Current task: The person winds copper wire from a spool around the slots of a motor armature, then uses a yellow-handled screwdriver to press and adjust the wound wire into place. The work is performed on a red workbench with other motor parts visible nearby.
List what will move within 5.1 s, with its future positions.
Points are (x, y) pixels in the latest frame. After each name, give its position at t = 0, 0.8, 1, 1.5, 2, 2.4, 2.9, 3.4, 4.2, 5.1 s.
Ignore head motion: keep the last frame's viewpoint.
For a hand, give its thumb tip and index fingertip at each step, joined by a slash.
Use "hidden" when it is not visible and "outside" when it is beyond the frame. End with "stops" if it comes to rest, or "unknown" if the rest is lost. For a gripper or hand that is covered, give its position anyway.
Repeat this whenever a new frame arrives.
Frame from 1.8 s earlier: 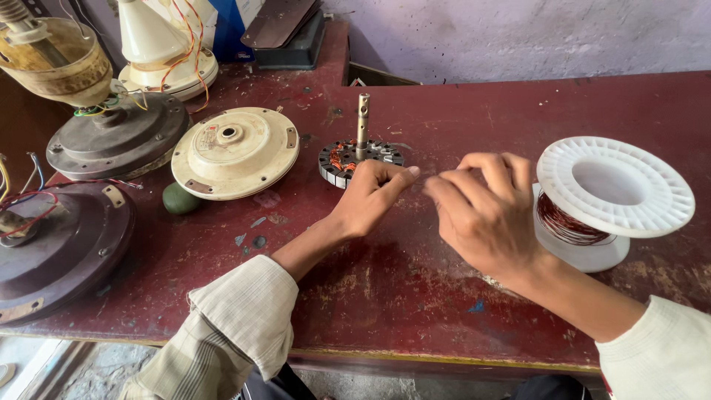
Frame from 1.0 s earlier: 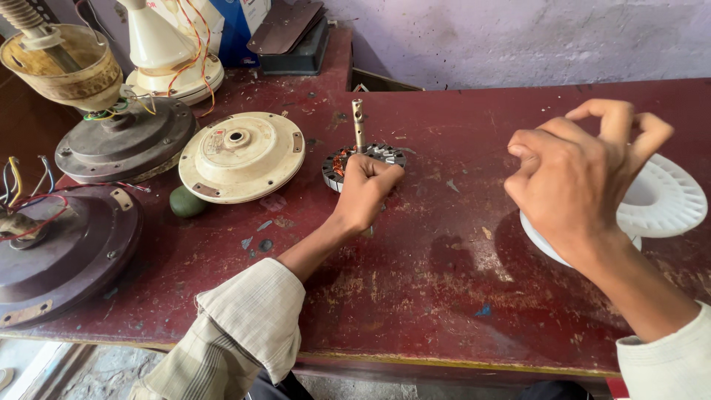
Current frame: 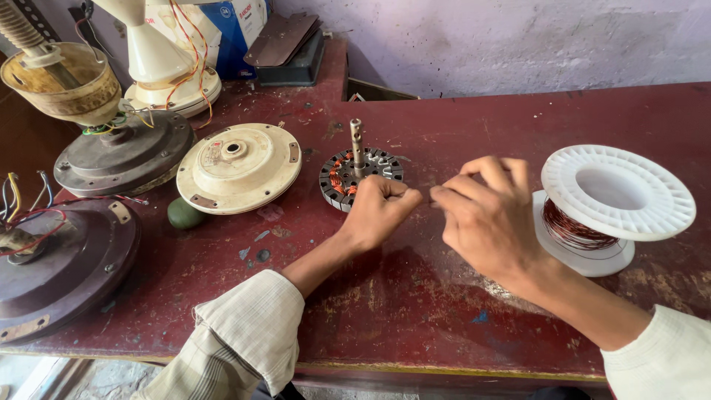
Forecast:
slotted motor armature with shaft: (360, 177) (347, 177) (365, 176) (364, 177) (361, 176) (364, 179) (376, 187) stops
thin copper wire strand: (427, 199) hidden hidden hidden hidden (394, 217) (401, 221) (410, 217) (419, 191) (400, 240)
left hand: (414, 194)/(392, 216) (389, 168)/(388, 184) (361, 149)/(354, 140) (365, 168)/(351, 140) (363, 169)/(349, 151) (358, 174)/(367, 170) (377, 179)/(353, 170) (379, 181)/(353, 167) (388, 188)/(353, 163) (388, 186)/(355, 163)
right hand: (447, 200)/(437, 195) (505, 190)/(505, 176) (507, 189)/(506, 169) (422, 232)/(416, 207) (392, 217)/(391, 180) (404, 214)/(405, 213) (409, 227)/(410, 226) (422, 220)/(421, 221) (428, 193)/(430, 191) (411, 256)/(427, 272)

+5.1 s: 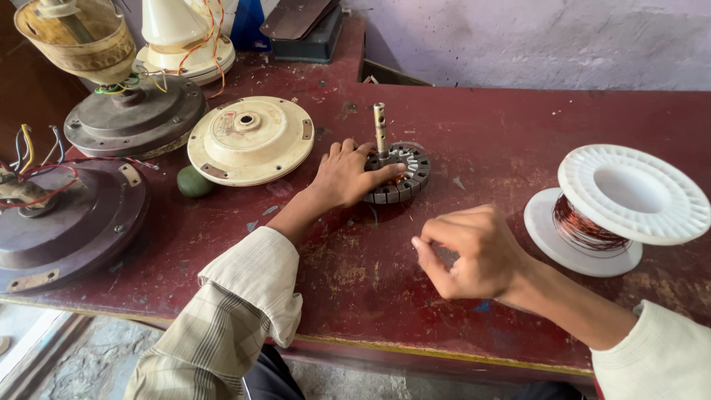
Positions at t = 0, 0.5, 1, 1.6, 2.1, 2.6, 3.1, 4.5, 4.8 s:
slotted motor armature with shaft: (390, 171) (391, 172) (392, 171) (391, 173) (393, 173) (390, 170) (404, 167) stops
thin copper wire strand: (412, 224) (405, 252) (411, 228) (407, 223) (404, 220) (417, 230) stops
left hand: (402, 170)/(368, 145) (403, 171)/(369, 146) (407, 175)/(369, 150) (409, 185)/(368, 143) (409, 185)/(370, 149) (406, 173)/(368, 150) (399, 170)/(385, 168) (395, 178)/(393, 177) (396, 177)/(394, 174)
right hand: (421, 242)/(436, 258) (418, 288)/(430, 296) (411, 204)/(420, 201) (411, 219)/(408, 216) (411, 223)/(408, 220) (419, 211)/(428, 224) (423, 201)/(420, 178) stops

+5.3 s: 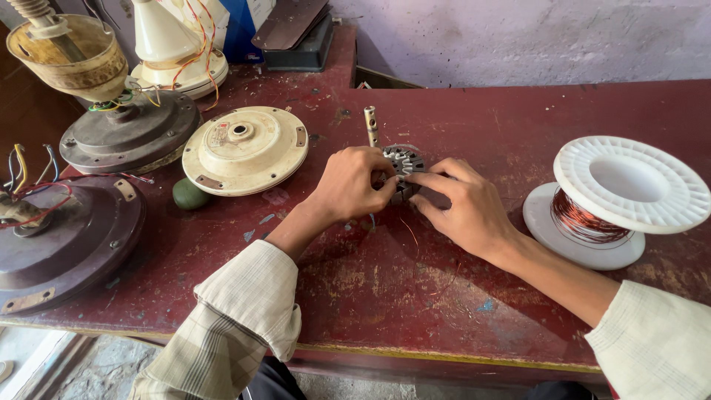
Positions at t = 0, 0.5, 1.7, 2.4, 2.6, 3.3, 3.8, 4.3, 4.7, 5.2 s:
slotted motor armature with shaft: (396, 169) (395, 168) (380, 175) stops
left hand: (390, 180)/(386, 179) (389, 181)/(384, 178) (330, 140)/(341, 144) (358, 166)/(361, 165) (351, 161)/(360, 169) (352, 160)/(362, 163) (349, 150)/(363, 141) (359, 159)/(364, 157) (361, 140)/(366, 147) (363, 140)/(369, 145)

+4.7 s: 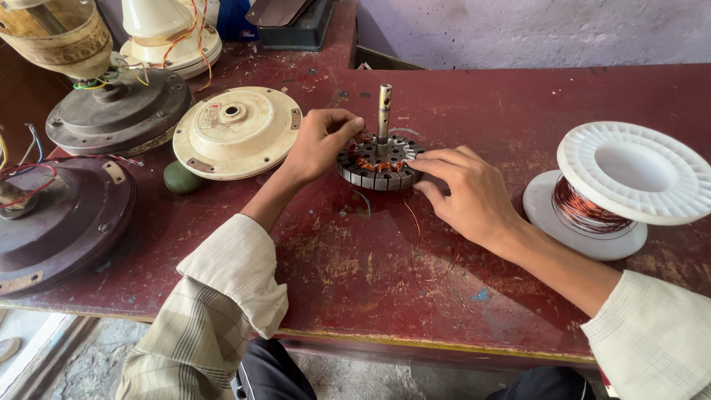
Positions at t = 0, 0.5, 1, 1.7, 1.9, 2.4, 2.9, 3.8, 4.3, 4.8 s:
slotted motor armature with shaft: (380, 161) (379, 161) (397, 158) (395, 157) (390, 156) (384, 163) stops
left hand: (359, 123)/(364, 130) (360, 122)/(367, 128) (413, 184)/(408, 143) (393, 195)/(382, 165) (393, 195)/(383, 163) (371, 137)/(362, 133) (361, 132)/(362, 129) (332, 151)/(324, 155) (354, 158)/(342, 160) (370, 158)/(355, 145)

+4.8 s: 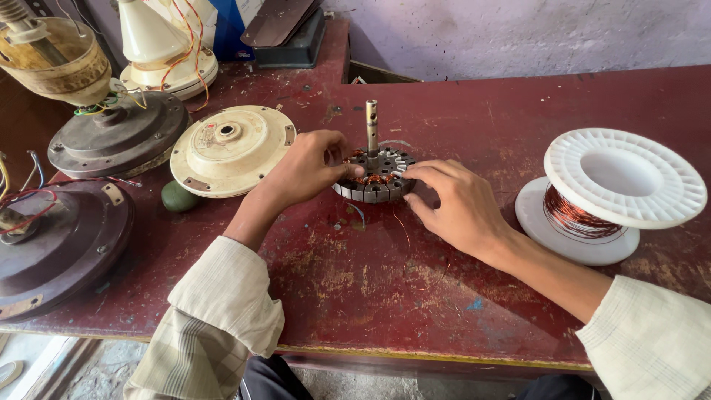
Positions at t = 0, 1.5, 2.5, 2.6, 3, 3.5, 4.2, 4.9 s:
thin copper wire strand: (402, 228) (402, 228) (402, 228) (402, 228) hidden hidden (398, 221) (427, 205)
left hand: (362, 171)/(347, 159) (354, 160)/(340, 147) (366, 165)/(356, 155) (371, 163)/(360, 150) (403, 219)/(407, 172) (375, 217)/(393, 171) (377, 207)/(391, 171) (378, 208)/(389, 173)
right hand: (409, 199)/(408, 175) (409, 198)/(407, 174) (409, 199)/(407, 176) (408, 198)/(406, 176) (416, 197)/(411, 174) (407, 199)/(407, 177) (387, 230)/(406, 236) (451, 213)/(465, 209)

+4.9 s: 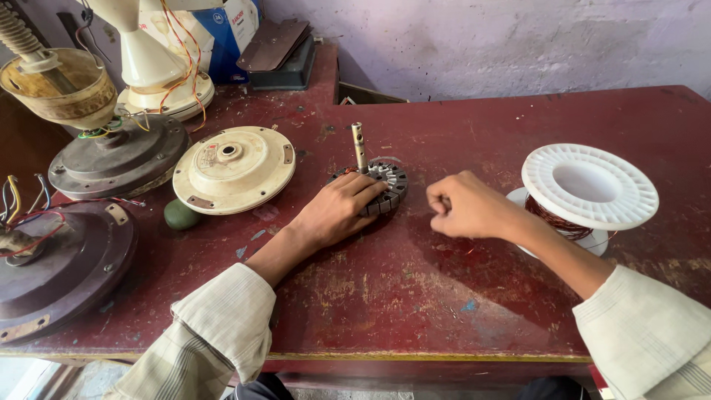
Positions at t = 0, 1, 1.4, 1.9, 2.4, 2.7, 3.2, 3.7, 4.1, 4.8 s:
thin copper wire strand: (420, 212) (431, 228) (431, 228) (433, 251) (412, 234) (437, 229) (422, 204) (410, 208) (402, 210) hidden
small green and grey hand tool: hidden hidden hidden hidden hidden hidden (568, 254) (568, 254) (510, 224) (419, 178)
left hand: (374, 216)/(384, 184) (399, 217)/(409, 192) (390, 211)/(407, 193) (385, 209)/(406, 194) (383, 209)/(409, 195) (387, 211)/(408, 197) (412, 208)/(398, 220) (433, 231)/(429, 198) (560, 292)/(601, 275) (410, 164)/(417, 170)
right hand: (442, 220)/(455, 215) (443, 219)/(441, 208) (510, 223)/(502, 149) (399, 234)/(415, 228) (411, 239)/(425, 251) (442, 246)/(458, 260) (447, 202)/(437, 204) (421, 212)/(429, 219) (413, 214)/(415, 212) (425, 201)/(416, 183)

